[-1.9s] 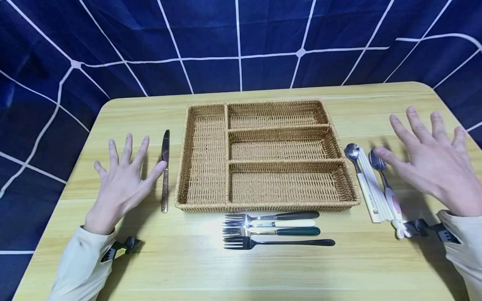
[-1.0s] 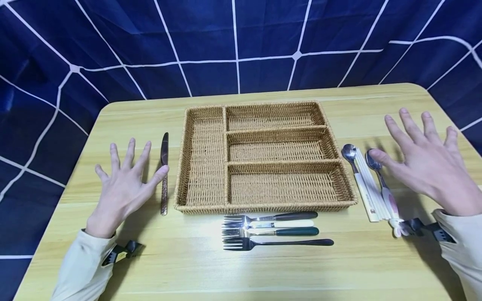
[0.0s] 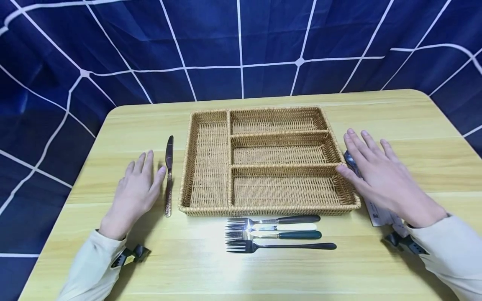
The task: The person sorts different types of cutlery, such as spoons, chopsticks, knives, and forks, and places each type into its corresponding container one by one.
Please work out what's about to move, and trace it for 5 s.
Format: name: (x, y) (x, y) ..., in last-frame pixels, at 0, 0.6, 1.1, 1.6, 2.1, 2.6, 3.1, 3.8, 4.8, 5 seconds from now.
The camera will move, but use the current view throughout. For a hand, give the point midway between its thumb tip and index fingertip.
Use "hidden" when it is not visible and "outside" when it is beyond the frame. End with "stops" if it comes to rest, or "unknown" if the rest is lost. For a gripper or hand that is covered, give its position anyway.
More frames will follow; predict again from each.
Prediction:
metal table knife: (169, 176) (169, 176) (169, 175) (169, 176) (169, 178) (162, 169) (167, 160) (180, 157) (205, 163) (206, 163)
left hand: (161, 158) (169, 176) (172, 175) (173, 175) (173, 177) (165, 174) (169, 163) (183, 161) (213, 168) (212, 167)
right hand: (352, 150) (343, 153) stops

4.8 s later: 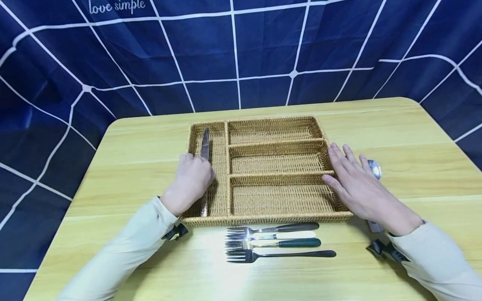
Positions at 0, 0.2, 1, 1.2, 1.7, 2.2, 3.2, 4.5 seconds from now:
spoon with pink bunny handle: (386, 201) (386, 201) (386, 201) (386, 201) (386, 201) (386, 204) (394, 193) (356, 154)
left hand: (212, 177) (212, 175) (209, 179) (211, 176) (199, 152) (192, 156) (198, 157) (199, 156)

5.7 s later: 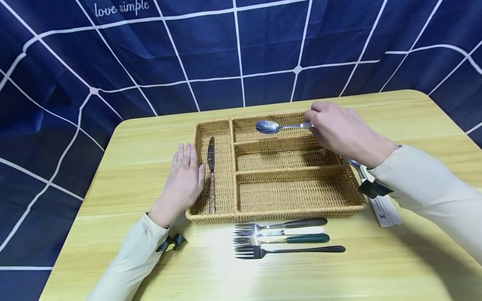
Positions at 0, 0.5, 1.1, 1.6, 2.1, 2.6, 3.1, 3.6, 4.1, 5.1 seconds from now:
spoon with pink bunny handle: (307, 125) (292, 126) (287, 130) (285, 128) (285, 128) (283, 134) stops
right hand: (316, 125) (302, 126) (298, 129) (297, 127) (295, 129) (296, 130) (311, 117) (368, 132) (382, 184) (371, 188)

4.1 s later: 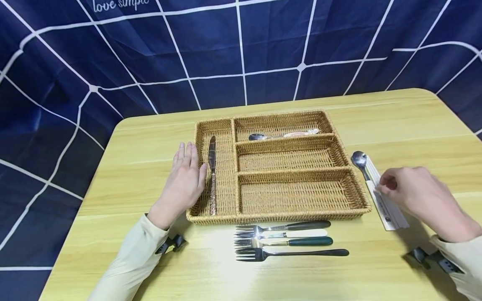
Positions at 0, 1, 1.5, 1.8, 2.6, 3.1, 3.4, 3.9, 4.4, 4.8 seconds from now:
spoon with white handle: (373, 190) (370, 187) (380, 180) (385, 167) (339, 130) (314, 124) (303, 115) (289, 125) (285, 129) (282, 130)
right hand: (388, 187) (377, 190) (387, 178) (393, 166) (353, 130) (324, 122) (306, 119) (294, 123) (294, 128) (290, 125)

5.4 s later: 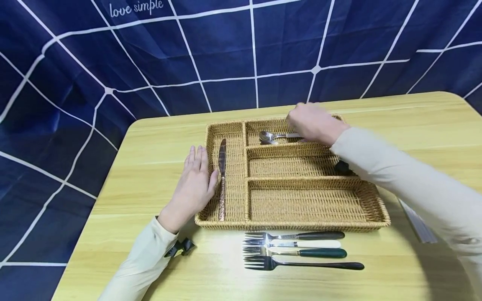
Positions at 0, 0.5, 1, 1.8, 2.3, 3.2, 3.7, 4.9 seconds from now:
all-black fork: (304, 264) (304, 264) (304, 264) (303, 264) (307, 265) (321, 247) (327, 204) (301, 158)
right hand: (312, 123) (355, 119) (344, 218) (314, 272) (311, 275) (324, 252) (327, 213) (306, 160)

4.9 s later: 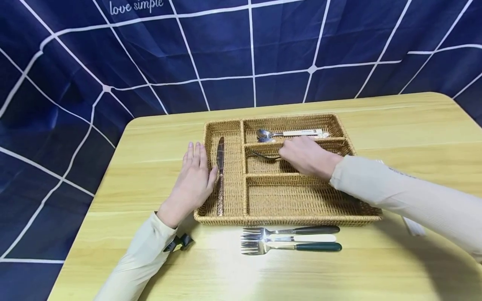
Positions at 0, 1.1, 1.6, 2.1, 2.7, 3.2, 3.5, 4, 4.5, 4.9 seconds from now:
gold fork with green handle: (291, 247) (291, 247) (291, 247) (291, 247) (291, 245) (291, 245) (291, 250) (290, 249) (294, 227) (298, 181)
right hand: (303, 158) (307, 149) (322, 147) (328, 167) (314, 248) (318, 246) (315, 249) (314, 249) (316, 224) (318, 183)

